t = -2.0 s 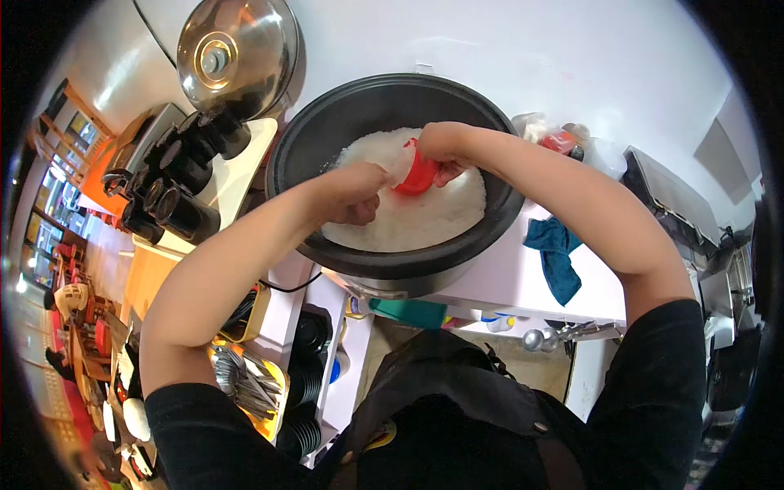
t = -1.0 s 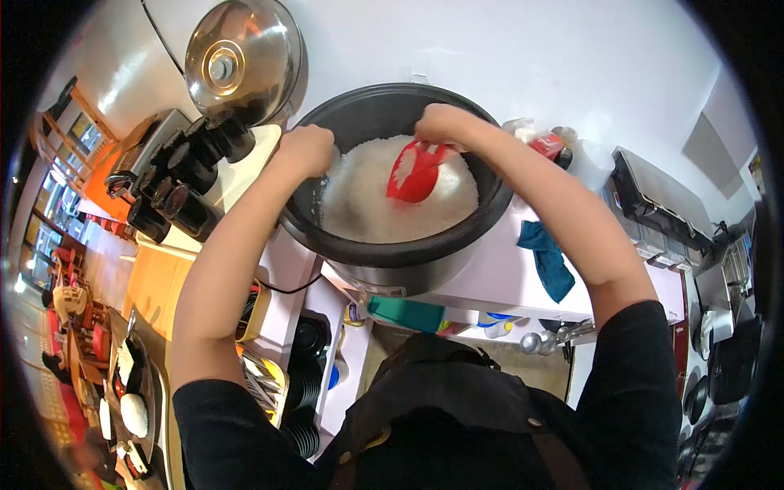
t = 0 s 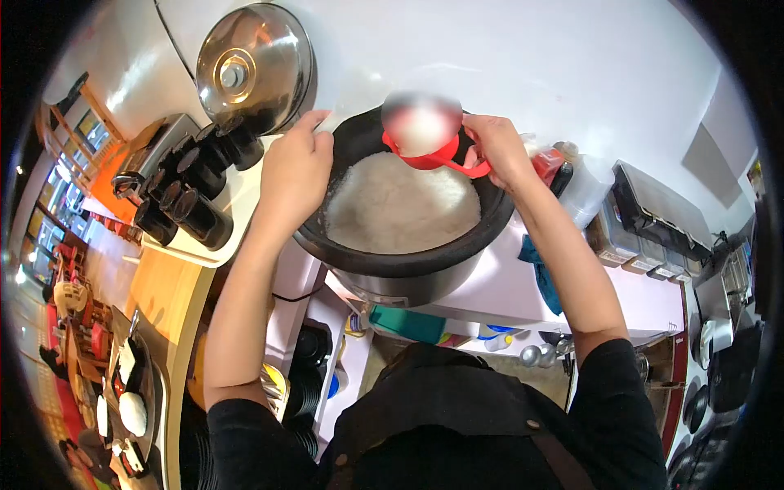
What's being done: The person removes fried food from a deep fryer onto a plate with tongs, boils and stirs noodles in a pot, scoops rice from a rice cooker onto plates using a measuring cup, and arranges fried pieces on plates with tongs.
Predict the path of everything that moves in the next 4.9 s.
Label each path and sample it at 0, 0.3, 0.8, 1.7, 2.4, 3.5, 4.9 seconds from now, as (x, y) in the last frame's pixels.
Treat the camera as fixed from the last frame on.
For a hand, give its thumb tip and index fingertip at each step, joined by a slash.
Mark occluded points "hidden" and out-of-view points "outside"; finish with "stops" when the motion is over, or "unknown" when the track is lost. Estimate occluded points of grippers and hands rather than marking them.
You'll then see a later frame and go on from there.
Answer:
red measuring cup: (424, 135) (422, 134) (422, 128) (418, 120) (429, 123) (144, 445) hidden
white rice paddle: (355, 100) (406, 134) (390, 136) (403, 131) (360, 108) hidden hidden
molded portion of white rice: (421, 129) (414, 129) (416, 129) (414, 117) (431, 121) (146, 440) outside
left hand: (322, 137)/(327, 115) (381, 156)/(385, 153) (357, 156)/(369, 155) (366, 151)/(377, 156) (341, 133)/(353, 131) outside/(272, 483) outside
right hand: (462, 114)/(470, 138) (455, 113)/(459, 142) (452, 111)/(452, 140) (448, 99)/(443, 127) (476, 108)/(481, 138) (133, 437)/(145, 461) unknown

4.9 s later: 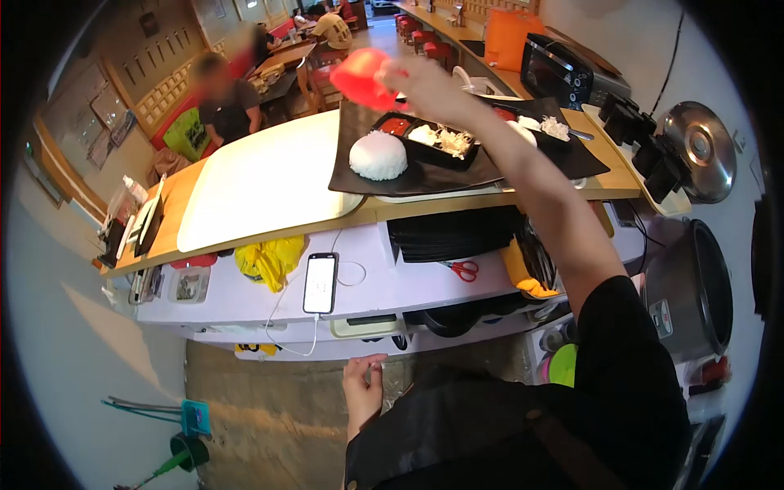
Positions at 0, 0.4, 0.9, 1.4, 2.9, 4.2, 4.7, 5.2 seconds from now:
red measuring cup: (364, 78) (562, 58) (724, 289) (714, 309) hidden hidden hidden hidden
round steel rice cooker lid: (696, 152) (696, 152) (696, 152) (702, 154) (708, 275) stops
left hand: (376, 366)/(383, 358) (405, 351)/(412, 346) (617, 327)/(622, 326) (724, 182)/(724, 171) (744, 275)/(743, 261) (690, 416)/(699, 414) outside unknown
right hand: (377, 82)/(387, 92) (577, 107)/(575, 111) (725, 300)/(724, 300) unknown

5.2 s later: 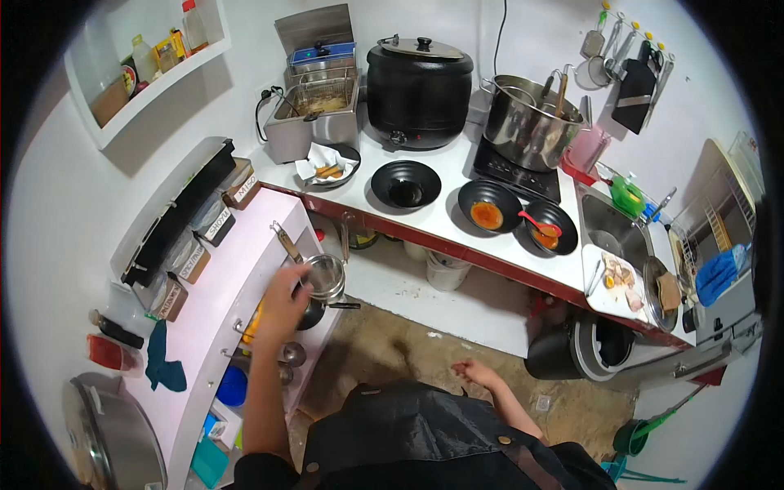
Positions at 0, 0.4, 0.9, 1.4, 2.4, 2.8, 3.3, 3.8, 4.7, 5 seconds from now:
thin metal utensil: hidden hidden (260, 81) (287, 61) (270, 38) hidden hidden hidden hidden hidden
round golden fried piece: hidden hidden hidden (310, 117) (299, 94) (301, 98) stops
left hand: (306, 287)/(305, 269) (273, 114)/(253, 98) (268, 77)/(265, 81) (282, 45)/(274, 45) (269, 30)/(260, 31) (286, 70)/(281, 68) (298, 49)/(308, 46) (320, 55)/(329, 51) (320, 55)/(324, 47) (327, 54)/(318, 47)
right hand: (457, 369)/(452, 368) (336, 168)/(321, 181) (307, 118)/(303, 123) (301, 134)/(298, 141) (294, 37)/(287, 45) (291, 54)/(281, 68) (377, 105)/(362, 117) (468, 197)/(459, 196) (465, 198)/(461, 196) (469, 209)/(466, 206)

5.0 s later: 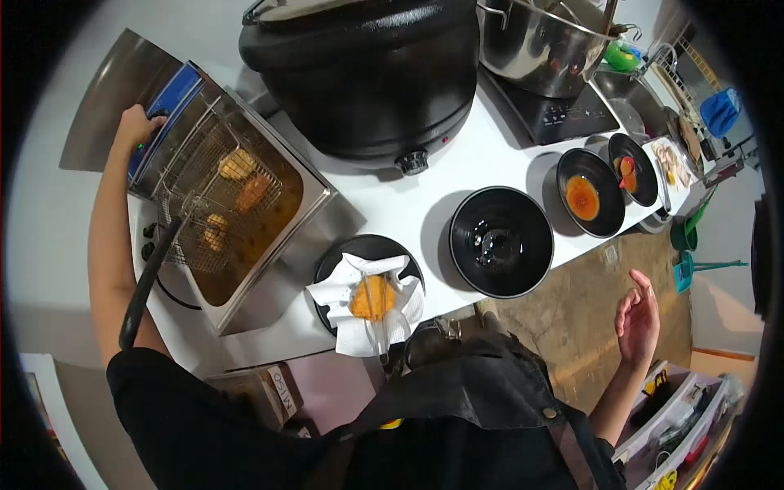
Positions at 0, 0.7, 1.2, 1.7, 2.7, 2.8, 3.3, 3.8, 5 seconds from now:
metal tongs: (379, 321) (379, 321) (371, 295) (274, 271) hidden hidden hidden (202, 187) (215, 165)
black plate lined with paper towel: (369, 292) (370, 294) (401, 307) (431, 268) (341, 282) (327, 298) (358, 345) (403, 266) (393, 274)
large flat fried piece: (372, 298) (372, 298) (404, 315) (428, 280) (343, 292) (331, 307) (364, 357) (403, 281) (393, 291)
small oval fried piece: hidden hidden hidden hidden (58, 123) hidden (371, 326) (427, 236) (409, 249)
left hand: (162, 118)/(142, 122) outside/(182, 470) (397, 367)/(376, 351) (57, 210)/(57, 189) unknown
right hand: (650, 286)/(632, 268) (404, 288)/(404, 249) (452, 306)/(430, 249) (502, 274)/(477, 212) (419, 295)/(394, 213) (410, 312)/(379, 228) (432, 353)/(401, 277) (474, 278)/(459, 218) (458, 289)/(444, 228)

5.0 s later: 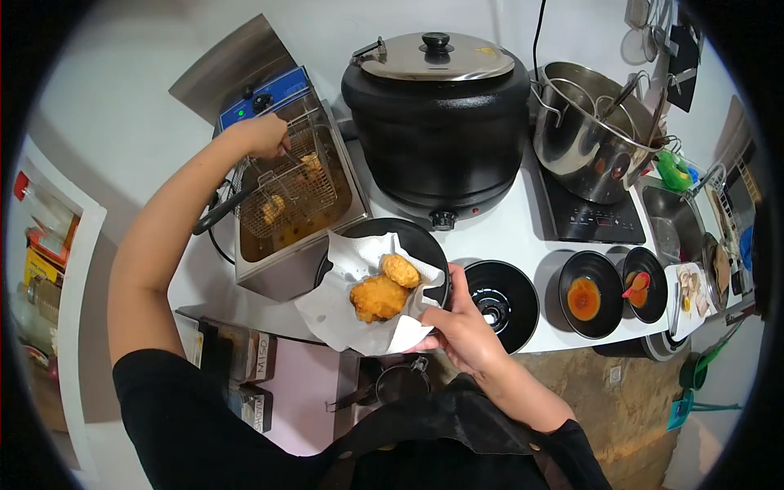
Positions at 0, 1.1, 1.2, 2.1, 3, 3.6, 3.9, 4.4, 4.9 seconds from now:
metal tongs: (294, 159) (289, 148) (290, 148) (290, 159) (168, 150) (257, 184) (262, 189) (200, 131) (225, 107)
black plate lined with paper towel: (382, 285) (385, 283) (385, 284) (384, 281) (359, 288) (389, 281) (384, 277) (331, 270) (352, 279)
large flat fried piece: (379, 299) (385, 295) (384, 296) (382, 294) hidden hidden hidden hidden (351, 299)
small oval fried piece: (399, 271) (405, 267) (405, 268) (403, 266) (385, 275) (414, 271) (410, 265) (357, 253) (374, 259)
dark brown fried piece: hidden (303, 165) (303, 166) (303, 167) (353, 291) (380, 287) (374, 283) (328, 275) (340, 273)
round golden fried piece: (272, 208) (272, 208) (272, 208) (272, 208) (272, 208) (272, 208) (277, 206) (259, 138) (339, 242)
left hand: (275, 148)/(285, 146) (275, 140)/(278, 136) (274, 141)/(277, 136) (269, 146)/(268, 147) (123, 161)/(129, 142) (247, 173)/(231, 168) (252, 170)/(246, 173) (150, 130)/(157, 122) (197, 113)/(198, 110)
right hand: (421, 311)/(432, 268) (426, 307)/(438, 267) (425, 307)/(437, 266) (422, 307)/(433, 266) (409, 314)/(418, 268) (434, 315)/(445, 267) (429, 308)/(439, 263) (380, 293)/(392, 243) (399, 308)/(410, 254)

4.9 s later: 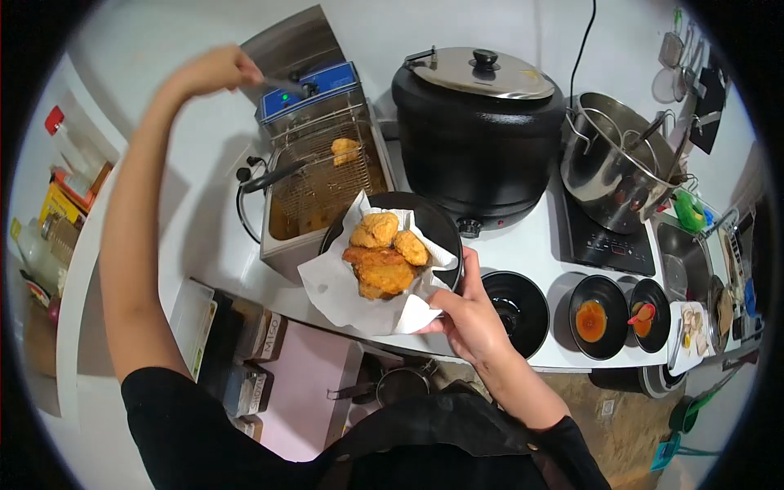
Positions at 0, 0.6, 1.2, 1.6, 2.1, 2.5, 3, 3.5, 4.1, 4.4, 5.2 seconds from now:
metal tongs: (282, 85) (339, 137) (338, 141) (312, 72) (337, 196) (316, 122) (331, 145) (373, 165) (544, 271) (508, 416) (321, 445)
black plate lined with paper towel: (387, 263) (420, 261) (418, 262) (411, 247) (377, 221) (414, 252) (441, 257) (422, 257) (478, 249) (395, 332) (268, 351)
large flat fried piece: (383, 282) (416, 278) (415, 276) (407, 261) (409, 263) (411, 266) (435, 269) (422, 269) hidden hidden hidden
small oval fried piece: (410, 247) (443, 250) (442, 251) (436, 235) (404, 213) (440, 242) (467, 248) (441, 240) (410, 291) (396, 312) hidden
dark brown fried piece: (374, 258) (407, 255) (408, 257) (399, 238) (401, 242) (402, 244) (429, 248) (409, 252) hidden hidden hidden
round golden fried piece: (375, 230) (408, 232) (408, 235) (403, 217) (374, 194) (409, 222) (434, 226) (402, 231) (415, 268) (352, 336) (252, 345)
curved golden fried piece: hidden (342, 152) (343, 151) (334, 84) (369, 228) (411, 287) (434, 291) (430, 289) (514, 266) (423, 337) (284, 363)
golden fried piece: (344, 148) (344, 148) (344, 148) (344, 148) (344, 148) (344, 148) (344, 148) (386, 158) (516, 201) (425, 255) (273, 339)
left hand: (255, 84)/(254, 83) (328, 130)/(331, 127) (323, 137)/(328, 133) (287, 71)/(289, 65) (288, 174)/(309, 156) (293, 115)/(297, 107) (318, 140)/(321, 137) (243, 46)/(237, 41) (562, 349)/(533, 320) (546, 425)/(523, 443) (355, 465)/(345, 470)
right hand: (430, 295)/(444, 249) (453, 301)/(473, 257) (451, 304)/(470, 259) (444, 284)/(464, 241) (413, 252)/(436, 217) (449, 290)/(470, 253) (470, 298)/(494, 261) (465, 284)/(469, 246) (517, 237)/(464, 217) (436, 298)/(391, 288) (310, 344)/(292, 335)

